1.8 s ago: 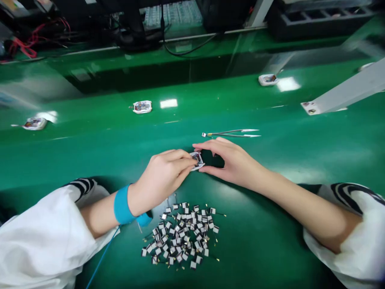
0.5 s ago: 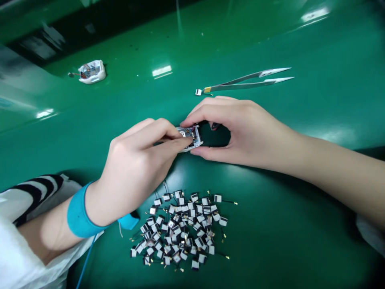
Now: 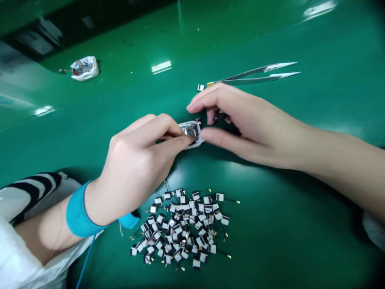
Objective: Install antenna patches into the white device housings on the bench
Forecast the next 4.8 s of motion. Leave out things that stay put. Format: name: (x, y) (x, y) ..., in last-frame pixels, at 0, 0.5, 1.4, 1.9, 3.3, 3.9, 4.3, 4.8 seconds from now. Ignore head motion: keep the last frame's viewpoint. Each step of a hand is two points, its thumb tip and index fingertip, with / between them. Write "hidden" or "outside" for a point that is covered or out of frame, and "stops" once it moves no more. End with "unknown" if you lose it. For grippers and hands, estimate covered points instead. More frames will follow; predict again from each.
white device housing: (189, 134) (189, 133) (187, 135) (185, 154) (178, 136) (178, 143) (177, 137) (187, 140)
black pressing tool: (220, 116) (223, 115) (218, 139) hidden hidden hidden hidden hidden
left hand: (190, 143)/(190, 146) (187, 145)/(192, 143) (183, 143)/(183, 149) (171, 143)/(178, 79) unknown
right hand: (200, 137)/(191, 122) (209, 122)/(203, 119) (198, 138)/(208, 150) (213, 112)/(210, 122) (189, 113)/(178, 122) (185, 126)/(204, 132) (183, 125)/(202, 131) (191, 130)/(199, 134)

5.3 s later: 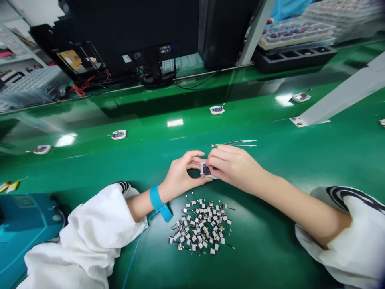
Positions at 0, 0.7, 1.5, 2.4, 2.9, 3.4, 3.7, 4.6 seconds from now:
white device housing: (208, 170) (160, 128) (158, 131) stops
white device housing: (217, 110) (212, 110) (206, 176) (219, 168) (219, 169) (217, 169) (212, 169) (205, 169)
black pressing tool: hidden hidden hidden hidden (224, 168) (224, 163) (234, 162) (219, 173)
left hand: (212, 182)/(206, 156) (167, 137)/(162, 125) (190, 187)/(194, 183) (208, 178)/(209, 177) (207, 178)/(208, 178) (209, 177)/(206, 180) (206, 176)/(203, 181) (206, 176)/(200, 183)
right hand: (207, 166)/(211, 167) (211, 116)/(208, 108) (207, 171)/(203, 169) (213, 182)/(208, 169) (213, 180)/(208, 171) (220, 169)/(212, 165) (227, 166)/(223, 161) (218, 175)/(220, 180)

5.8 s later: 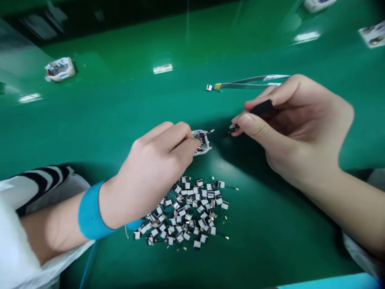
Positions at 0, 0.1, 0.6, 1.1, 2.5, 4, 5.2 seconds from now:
white device housing: (200, 142) (200, 141) (202, 141) (203, 141) (196, 134) (206, 139) (202, 141)
black pressing tool: (254, 113) (254, 116) (244, 124) (247, 125) (217, 138) (321, 157) (237, 127)
left hand: (191, 147)/(194, 151) (194, 147)/(196, 149) (198, 147)/(197, 147) (197, 151)/(202, 146) (191, 142)/(184, 153) (194, 157)/(207, 153) (196, 155)/(202, 152)
right hand: (238, 124)/(263, 119) (235, 126)/(259, 123) (225, 138)/(261, 125) (228, 135)/(258, 125) (216, 134)/(223, 144) (229, 157)/(293, 169) (206, 153)/(240, 138)

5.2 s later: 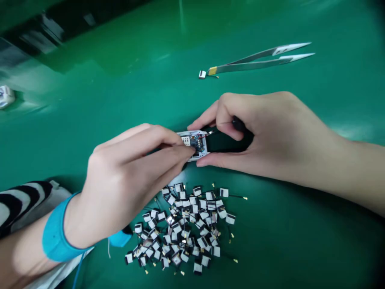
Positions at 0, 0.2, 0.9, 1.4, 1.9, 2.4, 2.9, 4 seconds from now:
black pressing tool: (238, 124) (239, 124) (239, 123) (238, 122) (243, 125) (275, 110) (245, 153) (224, 156)
left hand: (187, 164)/(194, 160) (188, 162)/(193, 157) (191, 162)/(196, 153) (188, 162)/(194, 153) (189, 162)/(194, 155) (194, 157)/(194, 154) (191, 153)/(188, 158) (187, 157)/(192, 155)
right hand: (200, 160)/(243, 139) (200, 164)/(243, 139) (201, 163)/(246, 137) (200, 159)/(244, 134) (209, 162)/(244, 135) (264, 122)/(234, 120) (229, 147)/(208, 129) (224, 142)/(207, 140)

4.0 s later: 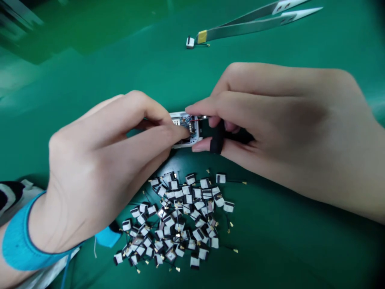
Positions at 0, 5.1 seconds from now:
left hand: (174, 141)/(181, 140) (173, 128)/(175, 143)

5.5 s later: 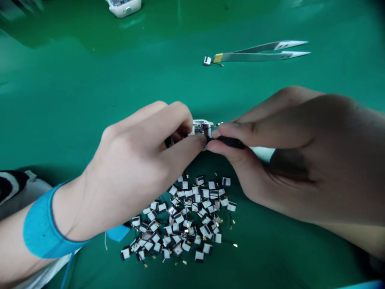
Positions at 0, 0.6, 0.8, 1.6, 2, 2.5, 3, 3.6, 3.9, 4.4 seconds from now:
white device housing: (201, 132) (204, 133) (203, 133) (201, 157) (188, 145) (176, 143) hidden hidden hidden hidden
black pressing tool: (229, 142) (237, 146) (236, 146) (262, 155) hidden hidden hidden hidden hidden hidden
left hand: (196, 133)/(188, 148) (198, 148)/(195, 148) (197, 146)/(194, 151) unknown
right hand: (214, 142)/(224, 159) (224, 133)/(238, 158) (227, 135)/(243, 162) (228, 153)/(231, 153) (199, 146)/(207, 145) (188, 133)/(196, 139) unknown

